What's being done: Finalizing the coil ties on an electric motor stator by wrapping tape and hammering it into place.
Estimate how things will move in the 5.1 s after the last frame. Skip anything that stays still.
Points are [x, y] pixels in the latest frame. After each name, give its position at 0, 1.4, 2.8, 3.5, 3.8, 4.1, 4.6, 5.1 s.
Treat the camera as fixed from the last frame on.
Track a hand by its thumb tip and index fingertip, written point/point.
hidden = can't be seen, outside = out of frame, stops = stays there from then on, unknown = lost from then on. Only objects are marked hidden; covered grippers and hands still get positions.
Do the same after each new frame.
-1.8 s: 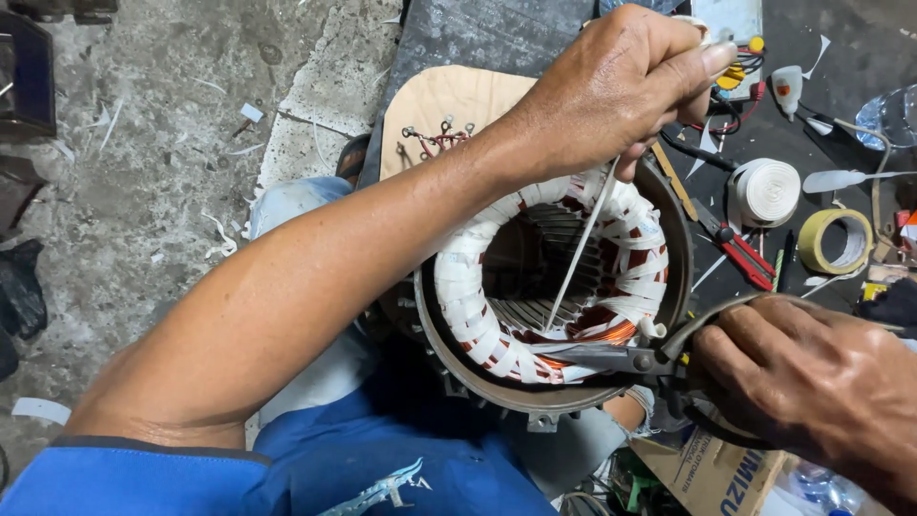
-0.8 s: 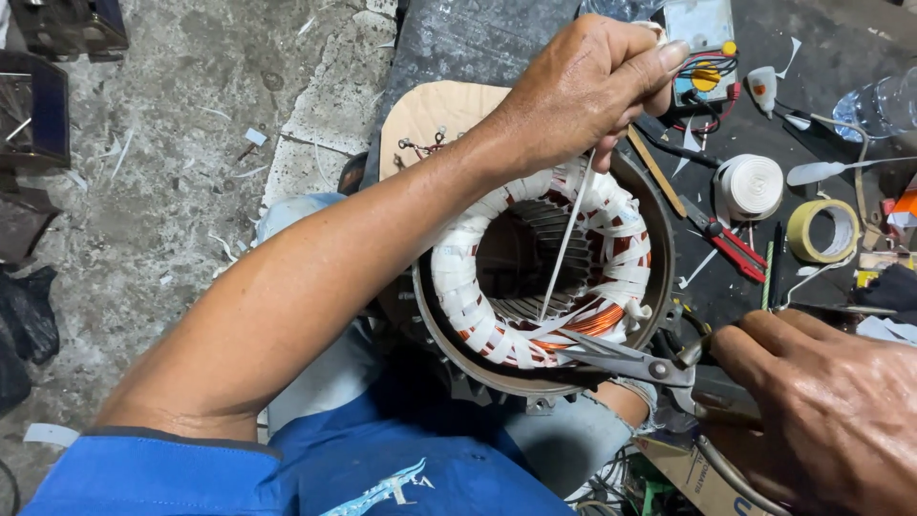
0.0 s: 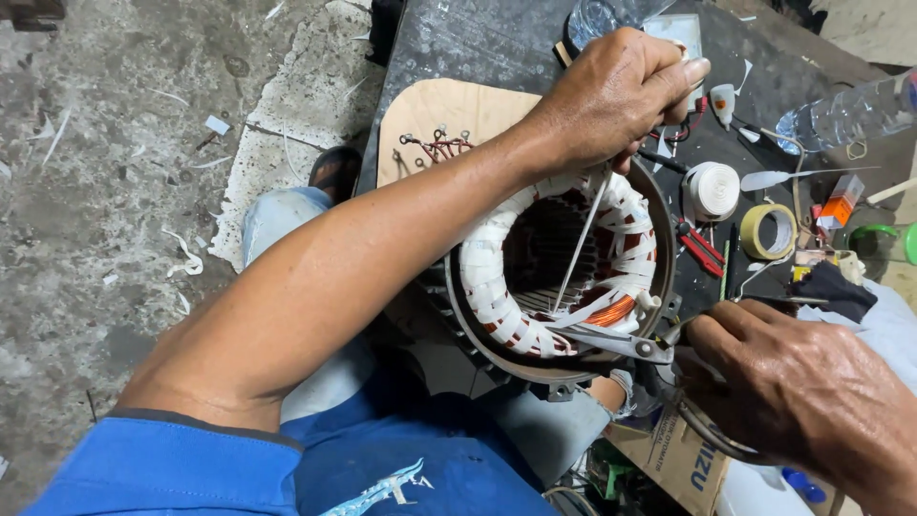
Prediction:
large metal scissors: [648, 348] [665, 357] [620, 410] [619, 409] [712, 389] [753, 354] [663, 304] hidden
white binding tape strip: [583, 236] [587, 237] [581, 242] [580, 243] [580, 239] [583, 234] [600, 239] [626, 251]
left hand: [708, 65]/[673, 124] [712, 66]/[676, 125] [703, 63]/[670, 123] [703, 63]/[674, 120] [699, 60]/[674, 117] [706, 51]/[675, 114] [714, 70]/[686, 122] [746, 82]/[663, 115]
right hand: [685, 368]/[719, 365] [709, 414]/[716, 358] [624, 475]/[684, 480] outside/[677, 471] [659, 432]/[745, 465] [716, 359]/[745, 403] [658, 324]/[684, 320] [644, 255]/[663, 231]

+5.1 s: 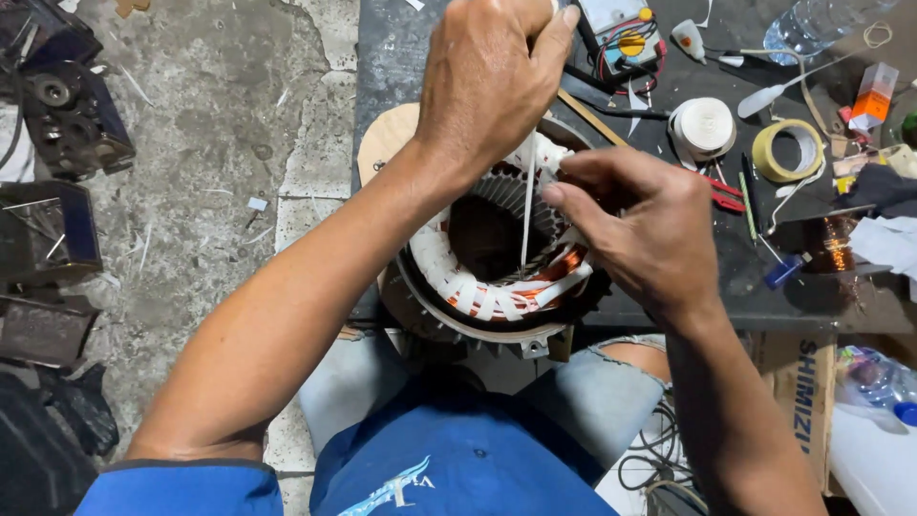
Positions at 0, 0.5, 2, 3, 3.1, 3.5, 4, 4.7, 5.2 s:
white binding tape strip: [530, 193] [532, 162] [508, 205] [505, 207] [504, 207] [501, 211] [507, 218] [522, 193] [538, 258]
left hand: [573, 9]/[507, 63] [546, 56]/[483, 133] [521, 164]/[487, 171] [518, 166]/[486, 174] [519, 164]/[486, 173] [518, 164]/[482, 176] [524, 166]/[487, 175] [495, 246]/[481, 254] [524, 322]/[509, 301]
right hand: [544, 192]/[557, 165] [523, 173]/[532, 183] [512, 222]/[515, 221] [514, 223]/[516, 224] [514, 220]/[516, 222] [513, 226]/[515, 227] [508, 236]/[519, 237] [517, 208]/[533, 221] [541, 281]/[536, 277]

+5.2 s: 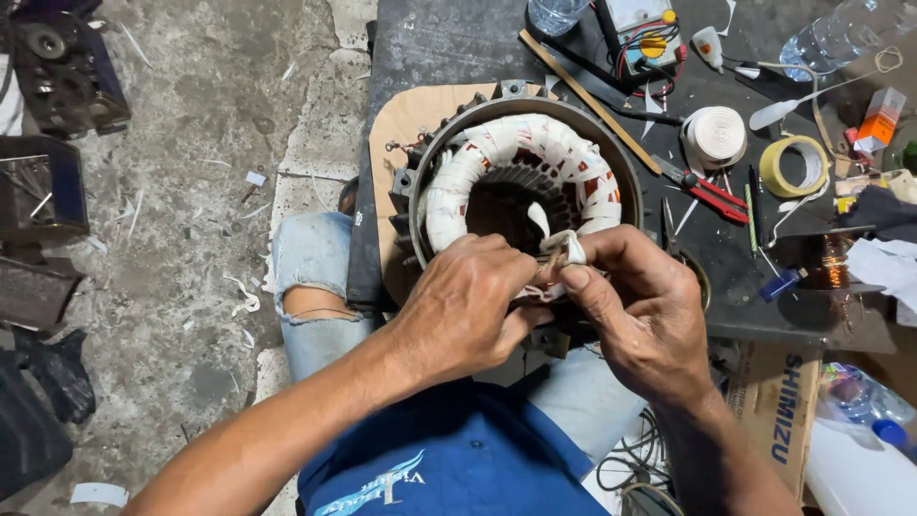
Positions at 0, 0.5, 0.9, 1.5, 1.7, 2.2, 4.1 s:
white binding tape strip: [563, 248] [573, 293] [568, 256] [563, 308] [559, 361] [564, 391] [543, 407]
thin copper wire needle: hidden hidden hidden [511, 242] [524, 252] [572, 411] [514, 420]
left hand: [541, 312]/[528, 290] [540, 307]/[520, 288] [539, 298]/[556, 244] [540, 291]/[536, 238] [542, 321]/[550, 295] [553, 330]/[565, 325] [538, 369]/[560, 352]
right hand: [569, 270]/[563, 266] [601, 331]/[588, 332] [566, 272]/[560, 270] [577, 355]/[569, 346] [575, 424]/[572, 422] [603, 477]/[592, 456] [715, 439]/[668, 370]

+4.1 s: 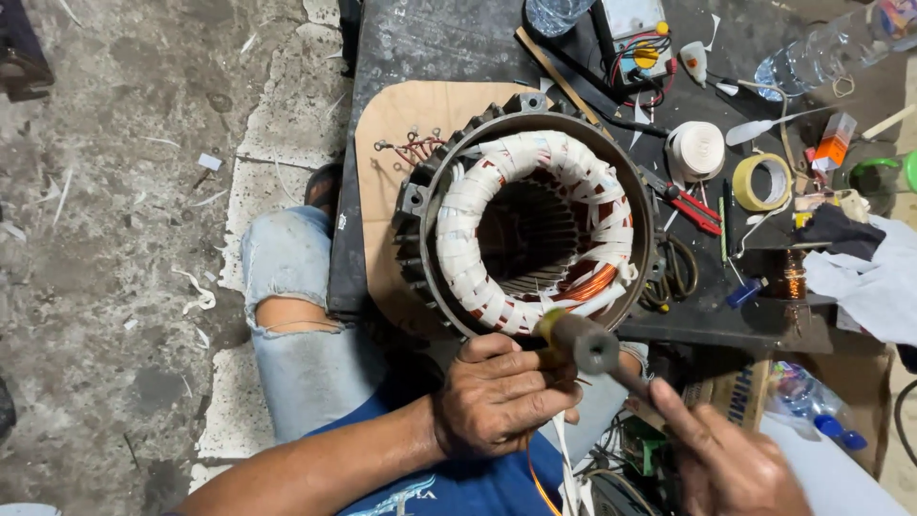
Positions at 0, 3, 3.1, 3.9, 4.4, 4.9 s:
yellow-faced mallet: [616, 367] [690, 441] [644, 439] [693, 291] [636, 295] [636, 295]
white binding tape strip: [565, 451] [554, 363] [569, 392] [599, 436] stops
thin copper wire needle: [534, 466] [586, 424] [580, 418] [602, 396] [601, 396] [613, 407]
left hand: [559, 412]/[580, 392] [558, 448]/[569, 417] [565, 431]/[570, 415] [605, 423]/[606, 404] [603, 420]/[607, 401] [612, 443]/[609, 405]
right hand: [705, 460]/[665, 395] [792, 509]/[772, 463] outside/[710, 474] [688, 356]/[708, 320] [648, 342]/[627, 336] [600, 456]/[577, 470]

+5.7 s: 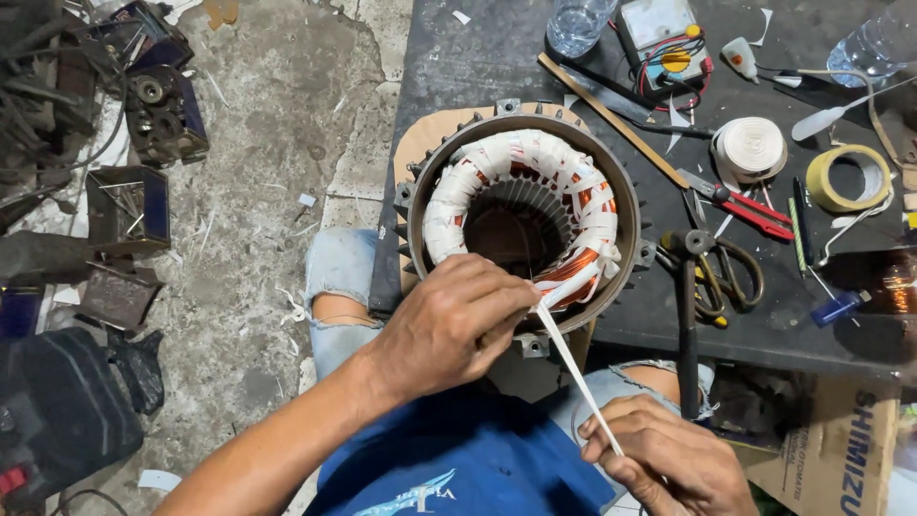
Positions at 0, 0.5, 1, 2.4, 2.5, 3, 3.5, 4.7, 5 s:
white binding tape strip: [576, 373] [550, 381] [558, 377] [567, 352] [569, 350] [560, 328] stops
roll of white cloth tape: [752, 148] [752, 148] [752, 148] [752, 148] [752, 148] [752, 148] [754, 138] [850, 423] [840, 489]
left hand: [520, 312]/[536, 298] [518, 313]/[531, 307] [543, 308]/[521, 311] [574, 376]/[536, 310] [573, 368]/[539, 308] [580, 354]/[544, 304] [576, 345]/[544, 298] [566, 369]/[540, 306] [545, 358]/[541, 309]
right hand: [608, 458]/[591, 465] [558, 468]/[586, 485] [576, 463]/[602, 477] [608, 393]/[604, 385] [616, 390]/[612, 368] [752, 179]/[765, 163] [723, 146]/[786, 104] [908, 490]/[885, 321] outside/[866, 374]

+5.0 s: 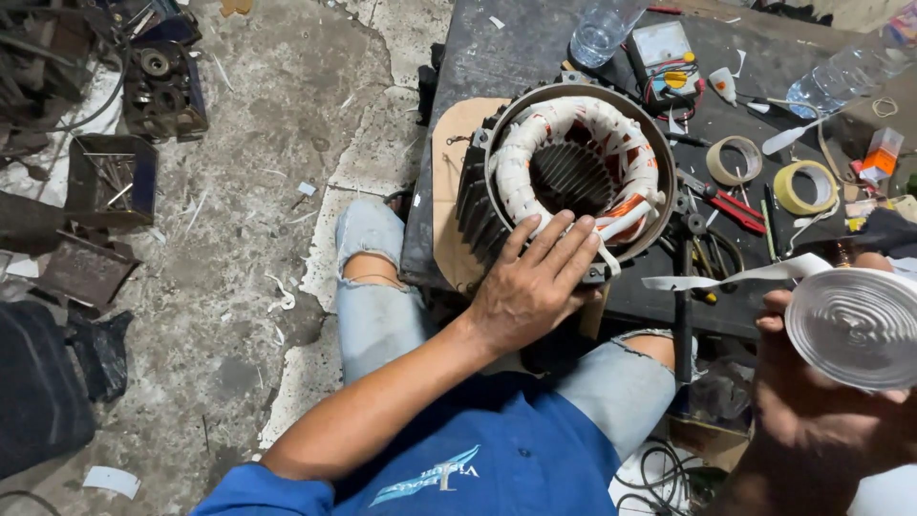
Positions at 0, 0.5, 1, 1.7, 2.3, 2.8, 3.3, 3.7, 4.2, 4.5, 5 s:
yellow-faced mallet: [685, 272] [685, 272] [692, 251] [752, 208] [537, 174] [595, 105] [673, 100] [636, 168] [710, 109] [687, 145] [762, 168]
roll of white cloth tape: [857, 328] [794, 311] [658, 230] [658, 230] [658, 230] [658, 230] [658, 230] hidden hidden hidden hidden
left hand: [591, 287]/[597, 236] [591, 290]/[595, 235] [612, 291]/[603, 239] [611, 283]/[599, 239] [614, 284]/[602, 241] [612, 282]/[603, 238] [607, 280]/[599, 240] [609, 277]/[598, 238] [588, 252]/[598, 232] stops
right hand: [912, 373]/[863, 259] [803, 315]/[796, 270] [657, 262]/[703, 229] [749, 262]/[765, 235] [684, 203]/[634, 153] [709, 153]/[670, 100] [739, 175]/[718, 118] [719, 182]/[705, 161] [749, 191]/[759, 110] [736, 185]/[723, 137] [783, 249]/[789, 164]

